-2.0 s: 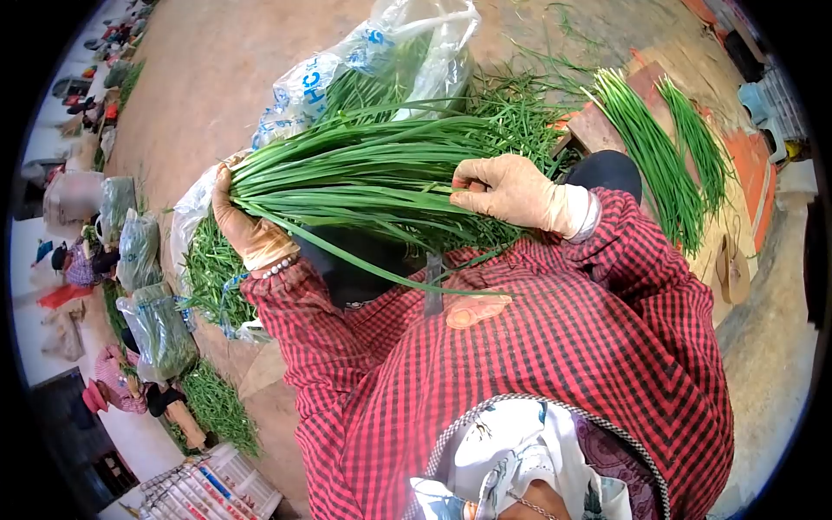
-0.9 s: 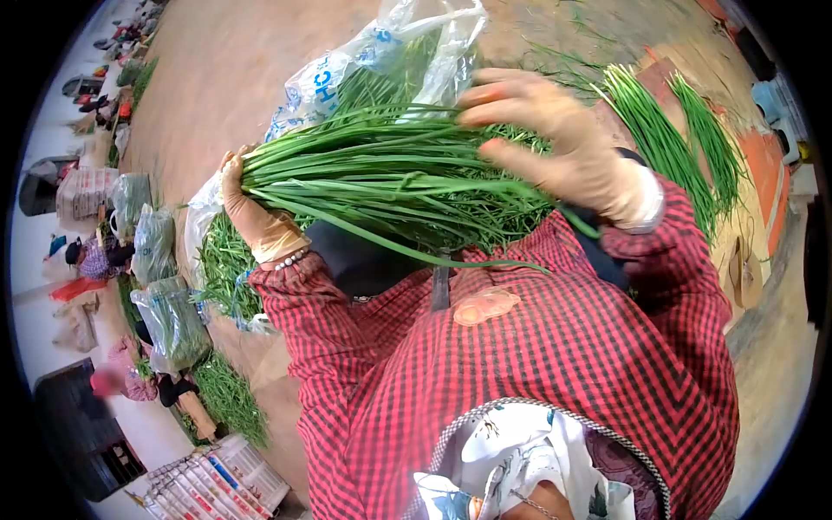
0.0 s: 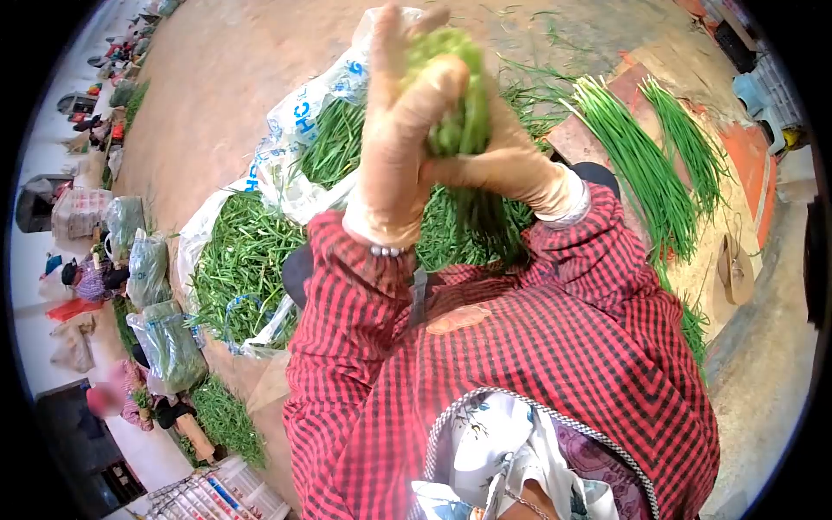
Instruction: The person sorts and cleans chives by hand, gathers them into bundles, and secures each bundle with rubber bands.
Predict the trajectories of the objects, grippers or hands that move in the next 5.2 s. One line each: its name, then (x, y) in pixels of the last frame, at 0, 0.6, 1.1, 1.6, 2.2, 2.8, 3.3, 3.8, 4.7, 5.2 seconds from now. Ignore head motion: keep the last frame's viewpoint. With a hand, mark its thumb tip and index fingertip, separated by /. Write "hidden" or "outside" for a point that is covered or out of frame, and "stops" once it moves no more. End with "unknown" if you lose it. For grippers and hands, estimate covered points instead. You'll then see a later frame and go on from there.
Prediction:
bunch of green chives: (465, 136) (603, 171) (617, 177) (614, 179) (620, 192) (629, 201) (623, 203) (627, 193) (686, 229) (643, 153)
left hand: (452, 58)/(425, 10) (385, 135)/(394, 123) (513, 167)/(510, 150) (526, 164)/(519, 142) (430, 167)/(423, 167) (434, 154)/(431, 138) (540, 182)/(545, 184) (489, 205)/(484, 201) (430, 167)/(427, 161) (508, 172)/(508, 153)
right hand: (426, 176)/(437, 45) (712, 141)/(695, 113) (717, 154)/(702, 122) (708, 143)/(687, 106) (728, 166)/(711, 122) (731, 171)/(713, 125) (715, 156)/(692, 113) (708, 155)/(684, 108) (786, 198)/(763, 136) (630, 111)/(639, 86)

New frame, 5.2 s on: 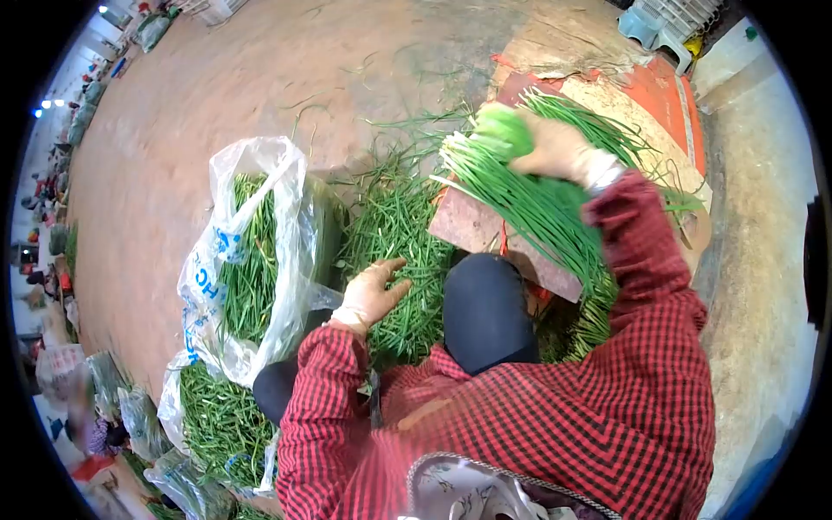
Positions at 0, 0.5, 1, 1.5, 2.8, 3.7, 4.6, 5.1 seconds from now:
bunch of green chives: (546, 192) (516, 183) (516, 183) (516, 183) (516, 183) (516, 183) hidden hidden
clear plastic bag of chives with blue print: (254, 257) (254, 257) (254, 257) (254, 257) (254, 257) (254, 257) (254, 253) (291, 250)
left hand: (406, 284)/(400, 260) (396, 288)/(391, 273) (499, 192)/(488, 195) (487, 169)/(485, 181) (527, 201)/(531, 164) (524, 203)/(526, 161) (152, 243)/(138, 245) (239, 213)/(219, 206)
right hand: (514, 166)/(519, 120) (505, 121)/(512, 125) (493, 134)/(502, 130) (507, 106)/(509, 110) (494, 97)/(497, 105) (469, 116)/(474, 116) (212, 130)/(219, 121) (254, 218)/(256, 198)

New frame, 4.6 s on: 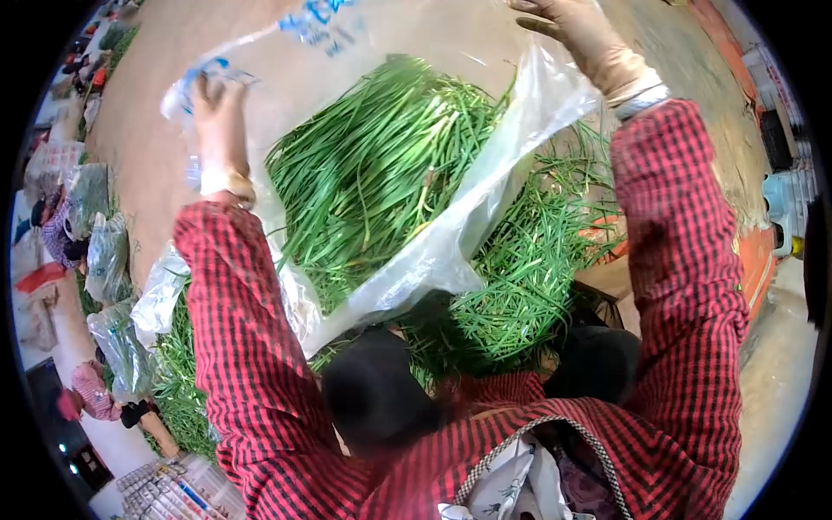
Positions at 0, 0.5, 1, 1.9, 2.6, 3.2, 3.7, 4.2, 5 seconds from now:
clear plastic bag of chives with blue print: (383, 169) (398, 180) stops
bunch of green chives: hidden hidden hidden (175, 391) (574, 376) (586, 381) (549, 359) (571, 336) (549, 391)
left hand: (244, 78)/(213, 69) (398, 108)/(366, 79) (377, 122)/(361, 102) (193, 387)/(189, 346) (569, 380)/(599, 385) (611, 431)/(637, 423) (586, 381)/(608, 375) (537, 349)/(571, 361) (554, 389)/(563, 390)
right hand: outside (423, 132)/(432, 106) (439, 114)/(439, 112) (238, 507)/(117, 399) (572, 400)/(588, 330) (605, 398)/(626, 376) (545, 371)/(575, 331) (596, 369)/(599, 348) (556, 451)/(559, 424)

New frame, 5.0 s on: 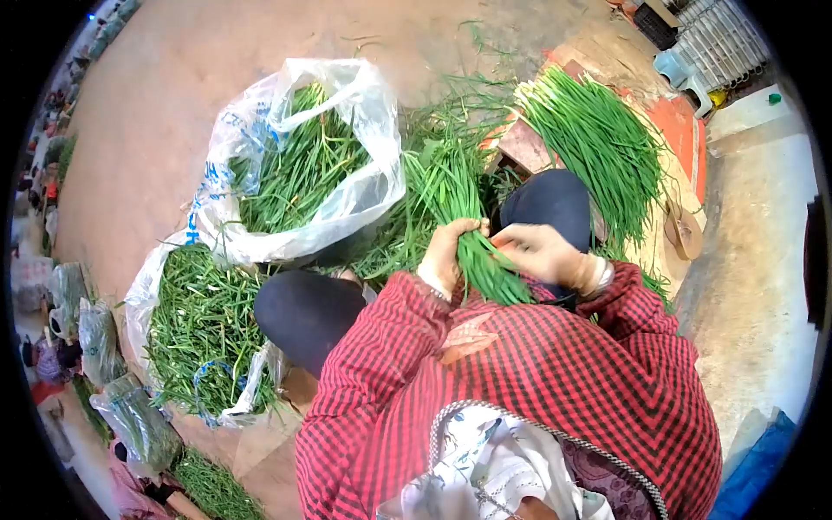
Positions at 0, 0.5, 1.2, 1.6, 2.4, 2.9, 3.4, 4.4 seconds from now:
bunch of green chives: (462, 214) (418, 220) (399, 302) (407, 288) (395, 301) (397, 298) (400, 303) (401, 304)
left hand: (473, 222)/(483, 221) (413, 306)/(413, 272) (399, 369)/(397, 332) (403, 389)/(402, 349) (382, 393)/(382, 353) (385, 391)/(385, 356) stops
right hand: (498, 259)/(491, 242) (481, 101)/(458, 106) (395, 310)/(368, 290) (423, 119)/(412, 120) (429, 155)/(423, 156) (433, 230)/(426, 234) (427, 251)/(429, 255) (485, 164)/(475, 170)

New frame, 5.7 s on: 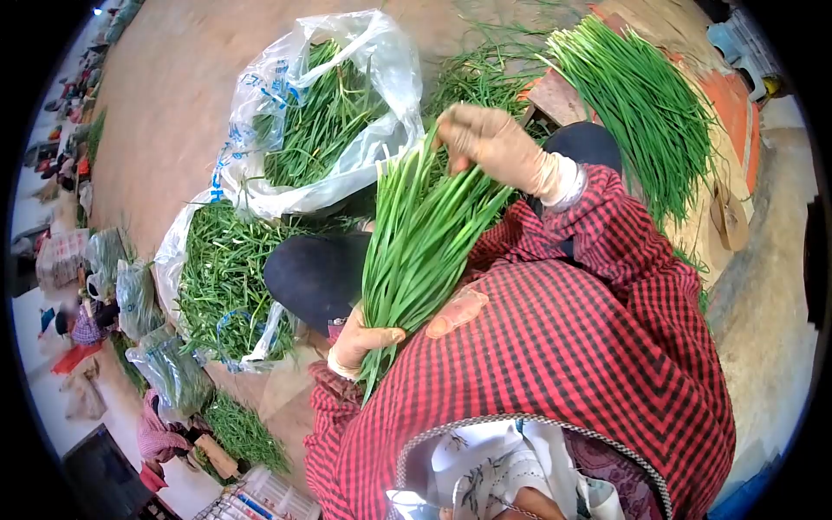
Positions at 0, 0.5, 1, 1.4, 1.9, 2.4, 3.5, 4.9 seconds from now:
bunch of green chives: (416, 247) (374, 230) (383, 237) (367, 248) (401, 257) (415, 281) (400, 270) (341, 228)
left hand: (401, 336)/(404, 290) (374, 335)/(370, 301) (388, 325)/(383, 296) (366, 337)/(360, 307) (381, 342)/(382, 319) (382, 362)/(392, 328) (368, 359)/(370, 320) (351, 324)/(347, 292)
right hand: (438, 134)/(436, 146) (500, 108)/(499, 83) (437, 154)/(429, 148) (502, 95)/(499, 87) (454, 208)/(449, 193) (469, 244)/(468, 233) (460, 130)/(455, 141) (506, 58)/(498, 71)

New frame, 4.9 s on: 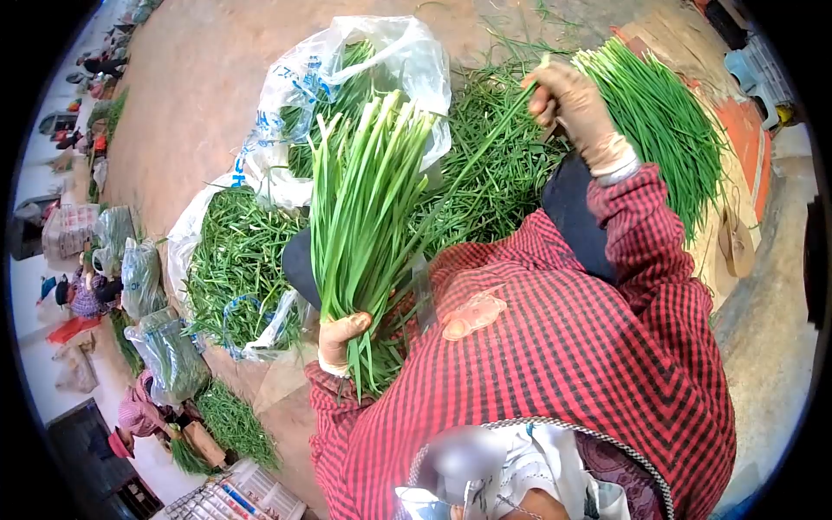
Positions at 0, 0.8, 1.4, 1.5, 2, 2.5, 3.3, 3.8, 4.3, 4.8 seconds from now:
bunch of green chives: (364, 221) (463, 116) (520, 126) (516, 127) (501, 150) (499, 155) (517, 141) (507, 147) (520, 127) (430, 190)
left hand: (366, 316)/(364, 285) (484, 211)/(437, 143) (401, 109)/(392, 92) (401, 100)/(366, 72) (415, 117)/(421, 119) (401, 112)/(410, 106) (360, 128)/(352, 108) (401, 117)/(411, 112) (389, 181)/(365, 153) (376, 136)/(395, 102)
right hand: (537, 71)/(528, 83) (452, 139)/(437, 114) (529, 163)/(507, 140) (529, 168)/(505, 146) (514, 195)/(492, 147) (512, 196)/(494, 141) (529, 183)/(513, 145) (518, 185)/(506, 142) (539, 177)/(514, 146) (450, 243)/(447, 155)

